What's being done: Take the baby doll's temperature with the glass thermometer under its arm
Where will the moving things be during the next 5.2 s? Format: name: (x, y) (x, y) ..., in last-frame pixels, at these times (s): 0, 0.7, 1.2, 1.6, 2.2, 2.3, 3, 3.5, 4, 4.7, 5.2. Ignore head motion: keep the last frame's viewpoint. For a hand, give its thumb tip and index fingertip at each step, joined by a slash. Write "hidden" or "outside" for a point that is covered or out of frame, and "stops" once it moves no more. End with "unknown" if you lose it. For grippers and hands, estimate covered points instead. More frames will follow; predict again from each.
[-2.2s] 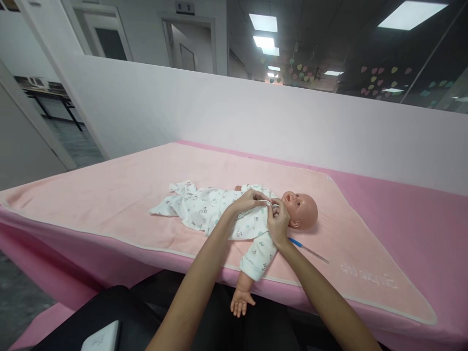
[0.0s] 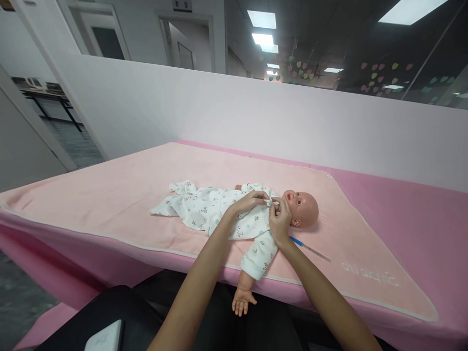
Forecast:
left hand: (267, 204)/(269, 205) (269, 202)/(272, 203) (269, 201)/(271, 202) (269, 203)/(271, 203) (242, 217)/(247, 206) (235, 213)/(243, 207) (251, 208)/(255, 201) (249, 210)/(253, 202) (249, 209)/(254, 202) (248, 209)/(250, 199) (247, 210)/(249, 203)
right hand: (274, 203)/(270, 201) (270, 205)/(267, 200) (270, 205)/(269, 200) (273, 204)/(270, 199) (258, 207)/(253, 210) (254, 206)/(251, 208) (254, 206)/(251, 208) stops

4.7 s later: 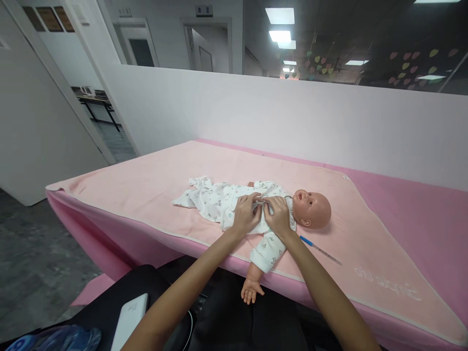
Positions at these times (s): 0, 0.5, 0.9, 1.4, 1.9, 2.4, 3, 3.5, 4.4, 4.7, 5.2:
left hand: (259, 205)/(261, 195) (258, 205)/(260, 199) (261, 204)/(262, 200) (263, 205)/(266, 202) (242, 204)/(247, 200) (241, 204)/(246, 203) (246, 207)/(247, 205) (246, 207)/(247, 206) (245, 207)/(243, 209) (226, 198)/(226, 204) (247, 204)/(249, 205)
right hand: (267, 204)/(261, 203) (268, 203)/(262, 202) (268, 203)/(263, 202) (269, 203)/(264, 203) (270, 202)/(265, 202) (247, 208)/(246, 205) (252, 205)/(248, 204) stops

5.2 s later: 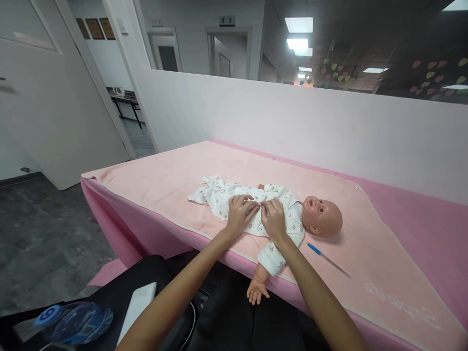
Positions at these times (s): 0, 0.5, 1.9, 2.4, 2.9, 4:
left hand: (258, 206)/(259, 206) (259, 207)/(260, 207) (281, 328)/(288, 311) (269, 301)/(273, 290) stops
right hand: (264, 206)/(259, 206) (265, 205)/(260, 206) (312, 192)/(305, 202) unknown

